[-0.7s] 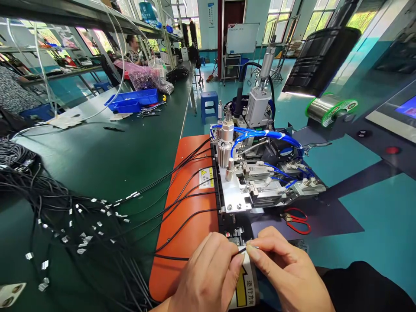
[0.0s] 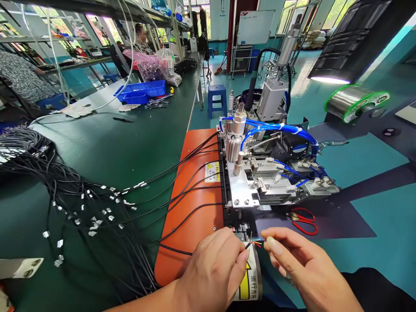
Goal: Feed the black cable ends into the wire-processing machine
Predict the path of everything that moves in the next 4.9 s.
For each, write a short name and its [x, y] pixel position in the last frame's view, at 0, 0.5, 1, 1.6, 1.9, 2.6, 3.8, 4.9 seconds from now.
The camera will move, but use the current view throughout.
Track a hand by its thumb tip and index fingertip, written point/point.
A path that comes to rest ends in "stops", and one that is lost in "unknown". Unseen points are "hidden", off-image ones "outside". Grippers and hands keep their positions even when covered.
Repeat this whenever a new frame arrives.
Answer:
black cable with colored wire ends: [248, 245] [248, 245] [241, 227] stops
left hand: [243, 253]/[245, 263] [242, 253]/[243, 258] [227, 236]/[243, 233] [224, 233]/[241, 230] [223, 234]/[240, 230] [223, 234]/[240, 229] [229, 235]/[239, 229] [229, 234]/[239, 230]
right hand: [267, 242]/[259, 235] [257, 235]/[252, 245] [253, 224]/[249, 226] [252, 223]/[248, 226] [252, 224]/[249, 228] [251, 224]/[249, 230] [251, 232]/[245, 236] [254, 224]/[248, 222]

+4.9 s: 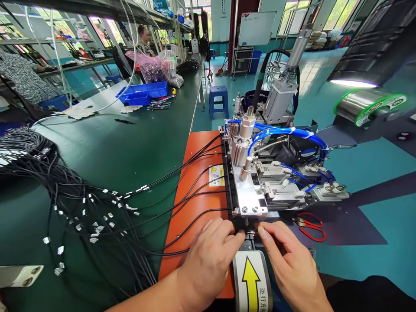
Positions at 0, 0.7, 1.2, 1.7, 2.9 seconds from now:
left hand: [236, 243]/[246, 237] [231, 239]/[237, 240] [225, 249]/[236, 239] [230, 250]/[236, 236] [230, 249]/[235, 234]
right hand: [261, 231]/[255, 229] [262, 238]/[258, 238] unknown

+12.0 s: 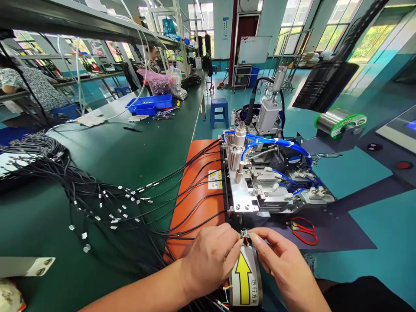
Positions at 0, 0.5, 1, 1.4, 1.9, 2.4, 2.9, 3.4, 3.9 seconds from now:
left hand: [240, 242]/[238, 250] [241, 242]/[237, 250] [235, 240]/[244, 238] [229, 237]/[243, 234] [229, 235]/[242, 233] [230, 236]/[241, 234] stops
right hand: [252, 235]/[245, 236] [250, 235]/[247, 244] [252, 231]/[249, 239] [252, 229]/[249, 237] stops

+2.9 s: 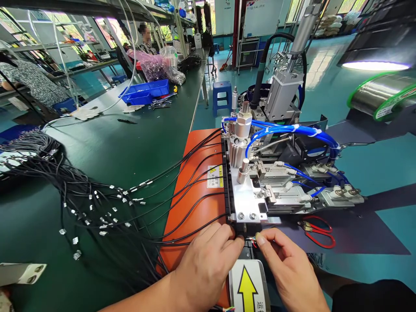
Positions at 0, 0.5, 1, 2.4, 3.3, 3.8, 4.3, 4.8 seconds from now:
right hand: [258, 236]/[254, 246] [258, 236]/[256, 248] [258, 238]/[255, 248] [258, 236]/[257, 247] [257, 248]/[255, 252] [258, 246]/[257, 257] [261, 246]/[260, 256] [254, 239]/[252, 245]

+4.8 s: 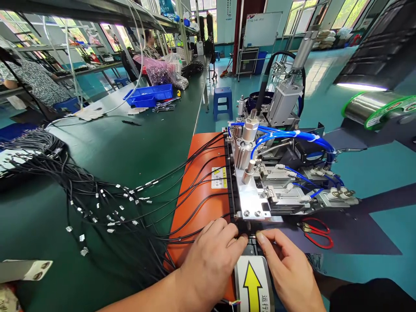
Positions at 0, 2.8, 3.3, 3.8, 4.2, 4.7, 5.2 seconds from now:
black cable with colored wire ends: [250, 237] [212, 217] [212, 217] hidden hidden hidden hidden
bunch of black cables with metal connectors: [208, 145] hidden [203, 126] [162, 149] [167, 175] [169, 186] [172, 186]

